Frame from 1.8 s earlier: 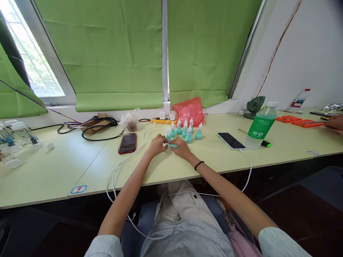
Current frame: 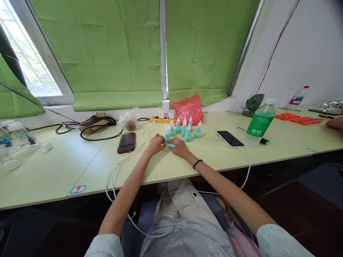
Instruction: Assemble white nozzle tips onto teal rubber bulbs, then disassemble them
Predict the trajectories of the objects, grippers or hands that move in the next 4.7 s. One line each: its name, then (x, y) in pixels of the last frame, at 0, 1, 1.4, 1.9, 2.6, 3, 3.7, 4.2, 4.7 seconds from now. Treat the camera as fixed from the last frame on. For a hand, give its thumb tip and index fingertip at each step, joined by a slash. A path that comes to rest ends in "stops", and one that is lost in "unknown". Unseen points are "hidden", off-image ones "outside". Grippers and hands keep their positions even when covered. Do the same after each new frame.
left hand: (164, 144)/(165, 145) (162, 139)/(161, 141) (168, 139)/(166, 142) (169, 140)/(168, 140) (170, 141)/(167, 143) (168, 141)/(165, 147) (171, 142)/(169, 146) (166, 138)/(165, 139) (162, 140)/(161, 139)
right hand: (170, 147)/(166, 144) (170, 147)/(168, 144) (167, 144)/(166, 144) (169, 145)/(166, 146) (170, 146)/(166, 148) (166, 150)/(166, 147) (166, 151)/(169, 151) (170, 141)/(170, 143) (170, 140)/(170, 138)

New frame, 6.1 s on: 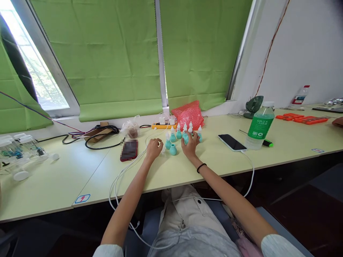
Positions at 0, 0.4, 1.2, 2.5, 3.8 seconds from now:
teal rubber bulb: (186, 140) (172, 149) (177, 146) (176, 148) (177, 150)
white nozzle tip: (190, 131) (164, 149) (174, 142) stops
left hand: (162, 142)/(163, 143) (166, 140)/(164, 149) (164, 138)/(162, 146) (171, 146)/(170, 145) (171, 144)/(172, 144)
right hand: (184, 139)/(185, 132) (172, 152)/(167, 150) (175, 147)/(173, 140) (174, 149)/(173, 143) (174, 145)/(177, 143)

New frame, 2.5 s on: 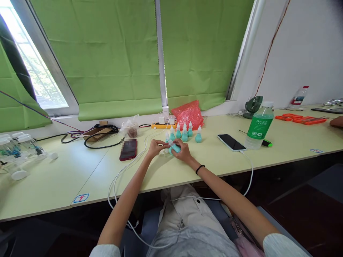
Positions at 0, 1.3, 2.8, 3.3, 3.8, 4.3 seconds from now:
left hand: (170, 146)/(170, 145) (171, 144)/(172, 144) (168, 141)/(169, 145) (165, 151)/(166, 152) (164, 142)/(166, 146) (173, 144)/(169, 148)
right hand: (173, 149)/(173, 143) (173, 144)/(176, 143) (177, 140)/(179, 141) (177, 140)/(179, 142) (173, 144)/(175, 144) (170, 150)/(173, 147)

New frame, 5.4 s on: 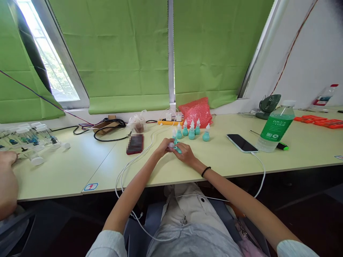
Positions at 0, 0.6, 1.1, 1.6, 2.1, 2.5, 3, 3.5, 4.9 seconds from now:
teal rubber bulb: (178, 150) (189, 143) (187, 144) (187, 144) (187, 144) (187, 144) (187, 144) hidden hidden
teal rubber bulb: (206, 136) (206, 136) (206, 136) (206, 135) (184, 143) (176, 147) (175, 148) (178, 145) (179, 146)
white nozzle tip: (207, 128) (207, 128) (207, 128) (207, 128) (181, 135) (168, 144) (168, 144) hidden (174, 139)
left hand: (175, 138)/(175, 142) (164, 137)/(162, 140) (166, 143)/(163, 143) (167, 142)/(165, 141) (161, 133)/(165, 137) (165, 132)/(167, 141) (166, 135)/(167, 137) (171, 142)/(169, 143) (173, 139)/(173, 138)
right hand: (171, 150)/(173, 149) (190, 135)/(189, 136) (192, 135)/(192, 132) (199, 136)/(201, 134) (180, 146)/(178, 144) (174, 154)/(174, 154) (172, 152)/(172, 151) (175, 146)/(175, 145) (175, 148)/(176, 148)

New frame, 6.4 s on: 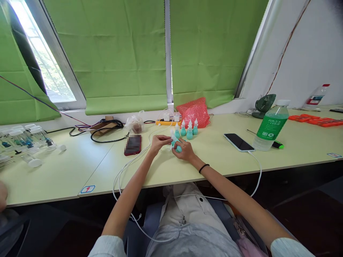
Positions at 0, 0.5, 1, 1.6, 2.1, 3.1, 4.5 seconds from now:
right hand: (173, 148)/(175, 149) (174, 149)/(176, 150) (175, 146)/(177, 148) (175, 147)/(177, 149) (174, 146)/(174, 146) (173, 145)/(172, 137) (176, 142)/(177, 134)

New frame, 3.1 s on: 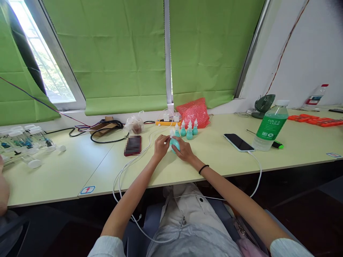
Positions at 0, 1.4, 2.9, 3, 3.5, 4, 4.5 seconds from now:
teal rubber bulb: (175, 144) (180, 143) (174, 149) (173, 148) (172, 148) (174, 146) (200, 131)
white nozzle tip: (170, 139) (173, 137) hidden hidden hidden (162, 139) hidden
left hand: (171, 138)/(172, 138) (171, 136)/(173, 139) (172, 140)/(168, 146) (172, 139)/(171, 143) (171, 140)/(173, 140) (167, 135)/(168, 141) (166, 139)/(162, 143)
right hand: (173, 145)/(172, 138) (176, 143)/(177, 135) (170, 149)/(172, 146) (170, 149)/(172, 146) (169, 149)/(171, 147) (171, 148)/(172, 145) (197, 131)/(200, 127)

